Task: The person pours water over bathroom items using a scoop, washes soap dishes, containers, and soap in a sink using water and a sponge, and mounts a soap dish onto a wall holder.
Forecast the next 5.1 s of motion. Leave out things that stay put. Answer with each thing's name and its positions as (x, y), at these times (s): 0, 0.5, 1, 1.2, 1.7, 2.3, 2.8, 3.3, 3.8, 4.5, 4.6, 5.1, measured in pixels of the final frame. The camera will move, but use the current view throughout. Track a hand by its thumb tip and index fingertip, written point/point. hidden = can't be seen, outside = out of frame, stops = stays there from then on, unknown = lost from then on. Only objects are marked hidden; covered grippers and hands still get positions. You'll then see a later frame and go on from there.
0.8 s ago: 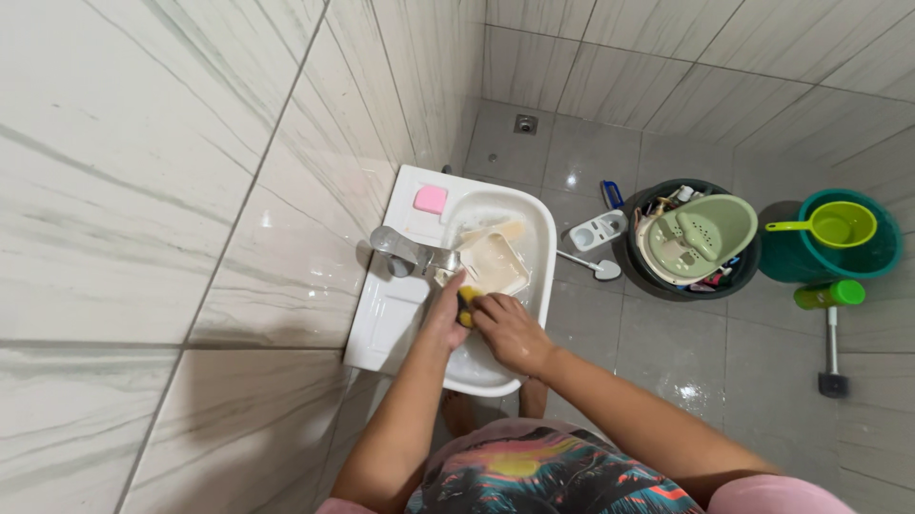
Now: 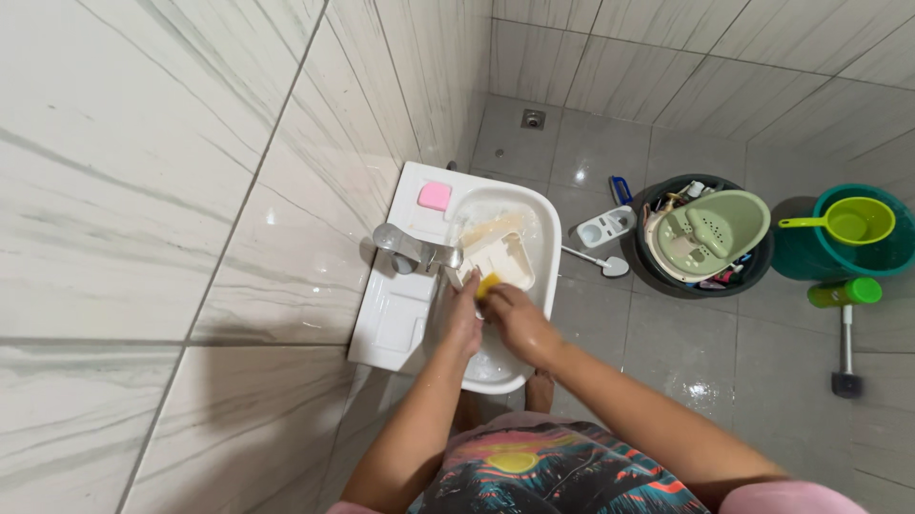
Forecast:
yellow sponge: (488, 287) (510, 257) (517, 281) (520, 291) (515, 287) (522, 267) (519, 270) (524, 280) (505, 262) (506, 270) (493, 285) (519, 299)
cream rectangular soap dish: (497, 258) (499, 243) (517, 238) (522, 234) (519, 230) (527, 220) (539, 224) (543, 220) (531, 226) (497, 249) (498, 256) (531, 270)
left hand: (474, 274)/(464, 271) (496, 256)/(478, 244) (521, 251)/(492, 243) (519, 244)/(491, 238) (511, 239)/(506, 233) (508, 228)/(505, 223) (512, 223)/(513, 219) (519, 221)/(513, 224) (505, 227)/(507, 225) (486, 269)/(462, 269) (474, 286)/(460, 288) (565, 286)/(546, 243)
right hand: (491, 311)/(489, 293) (510, 283)/(497, 271) (519, 294)/(505, 266) (519, 299)/(519, 264) (511, 301)/(512, 268) (528, 280)/(523, 267) (534, 280)/(524, 266) (536, 277)/(522, 258) (509, 282)/(506, 256) (506, 280)/(515, 258) (495, 281)/(504, 266) (650, 245)/(642, 254)

